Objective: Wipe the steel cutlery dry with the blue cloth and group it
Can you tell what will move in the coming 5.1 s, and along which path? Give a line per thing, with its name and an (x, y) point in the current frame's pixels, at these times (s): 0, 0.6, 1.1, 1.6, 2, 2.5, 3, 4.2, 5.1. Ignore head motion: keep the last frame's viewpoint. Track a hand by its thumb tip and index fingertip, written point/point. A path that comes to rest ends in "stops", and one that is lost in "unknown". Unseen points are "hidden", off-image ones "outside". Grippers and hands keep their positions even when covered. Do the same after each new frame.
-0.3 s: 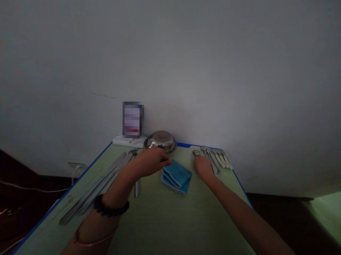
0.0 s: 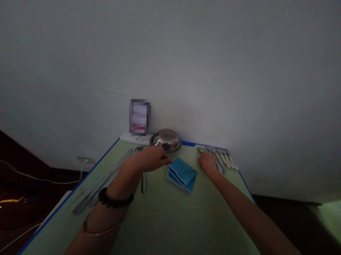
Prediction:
blue cloth: (182, 174) (180, 172) (189, 171) (200, 173) (205, 171) (186, 172) (184, 181) (197, 168) (203, 165)
small steel spoon: (143, 180) (143, 180) (148, 177) (165, 181) (187, 187) (180, 209) hidden (196, 187) (200, 186)
left hand: (173, 161)/(163, 168) (151, 169)/(141, 167) (146, 166)/(138, 169) unknown
right hand: (201, 157)/(203, 157) (173, 183)/(179, 173) (198, 167)/(194, 169) (210, 163)/(205, 168) (216, 161)/(215, 161) (189, 175)/(186, 172) (191, 171)/(189, 170) (200, 166)/(197, 164) (206, 163)/(203, 160)

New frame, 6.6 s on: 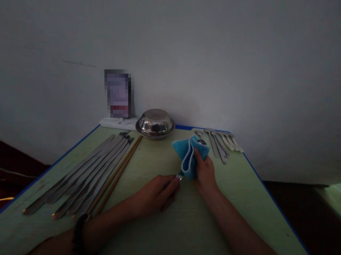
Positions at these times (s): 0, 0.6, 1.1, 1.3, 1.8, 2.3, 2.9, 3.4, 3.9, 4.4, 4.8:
blue cloth: (190, 154) (202, 148) (198, 153) (197, 155) (193, 155) (183, 163) (192, 156) (198, 150) (195, 152) (186, 158) (206, 147)
small steel spoon: (182, 174) (186, 172) (185, 161) (185, 163) (181, 163) (182, 168) (183, 173) (185, 169) (181, 172) (177, 172) (189, 169)
left hand: (182, 180)/(174, 200) (181, 180)/(176, 200) (180, 174)/(175, 182) (179, 172)/(177, 180) (176, 172)/(176, 179) (174, 179)/(176, 187) (179, 179)/(178, 183) (179, 177)/(176, 188) (179, 179)/(180, 191) (180, 180)/(174, 198) (182, 190)/(171, 208)
right hand: (198, 147)/(194, 147) (204, 145)/(202, 143) unknown

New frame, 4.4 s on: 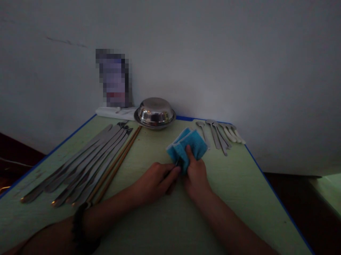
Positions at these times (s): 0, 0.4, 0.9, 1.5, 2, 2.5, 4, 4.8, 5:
blue cloth: (187, 149) (208, 138) (214, 138) (211, 133) (206, 138) (207, 135) (210, 136) (162, 149) (162, 149)
small steel spoon: (177, 162) (191, 160) (194, 158) (187, 153) (188, 153) (187, 155) (187, 152) (198, 134) (207, 129)
left hand: (181, 171)/(175, 188) (183, 181)/(172, 198) (185, 176)/(182, 192) (180, 165)/(179, 176) (180, 166)/(177, 175) (181, 166)/(178, 177) (176, 160)/(172, 174) (175, 152)/(184, 168) (183, 164)/(188, 177)
right hand: (189, 146)/(184, 152) (206, 135)/(204, 135) (211, 135)/(212, 134) (207, 136)/(205, 134) (206, 136)/(200, 139) (204, 137)/(200, 135) (215, 133)/(207, 132) (196, 135)/(186, 136) (203, 128)/(204, 135)

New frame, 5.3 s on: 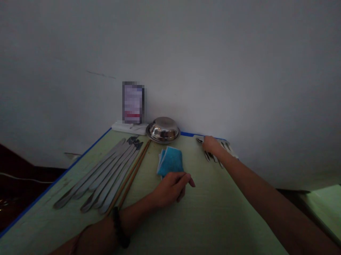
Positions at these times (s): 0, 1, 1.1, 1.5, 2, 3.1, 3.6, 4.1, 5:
blue cloth: (170, 161) (170, 161) (170, 161) (170, 161) (168, 168) (166, 168) (165, 168) (166, 168) (206, 143)
long wooden chopstick: (131, 174) (131, 174) (131, 174) (131, 174) (131, 174) (131, 174) (123, 176) (135, 171) (164, 160)
left hand: (191, 175)/(194, 188) (192, 177)/(195, 189) (192, 177)/(195, 190) (183, 166)/(187, 176) (115, 155)/(113, 152) (139, 163)/(137, 159) (139, 161)/(130, 163) unknown
right hand: (200, 144)/(202, 141) (203, 143)/(204, 142) (203, 142)/(204, 141) (186, 152)/(187, 153) (179, 157)/(181, 155) (166, 174)/(167, 161) (169, 171)/(167, 160) (168, 172)/(168, 161) (217, 135)/(215, 151)

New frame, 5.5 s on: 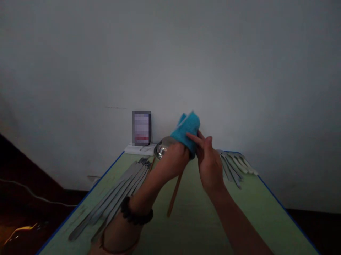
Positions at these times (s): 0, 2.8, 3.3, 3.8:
blue cloth: (186, 132) (255, 145) (265, 146) (245, 148)
long wooden chopstick: (180, 178) (241, 167) (249, 171) (241, 172)
left hand: (191, 150)/(192, 155) (219, 175)/(211, 186) (219, 195)/(210, 203) (221, 192)/(211, 202)
right hand: (210, 136)/(192, 142) (239, 140)/(237, 146) (258, 140)/(259, 146) (242, 139)/(240, 145)

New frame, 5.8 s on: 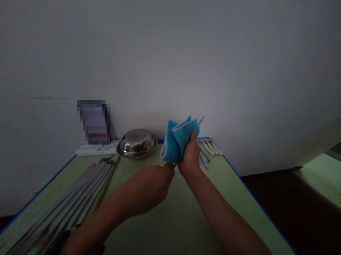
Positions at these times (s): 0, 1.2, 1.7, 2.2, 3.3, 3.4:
blue cloth: (179, 139) (196, 132) (197, 134) (183, 136) (234, 132) (238, 131)
long wooden chopstick: (175, 162) (180, 164) (182, 165) (175, 163) (187, 171) (181, 169)
left hand: (174, 173)/(172, 177) (171, 182)/(166, 192) (172, 186)/(164, 197) (171, 178)/(165, 190) (162, 190)/(157, 203) (159, 189)/(157, 201)
right hand: (194, 131)/(184, 130) (207, 127)/(196, 123) (205, 129)/(195, 123) (197, 130)/(188, 129) unknown

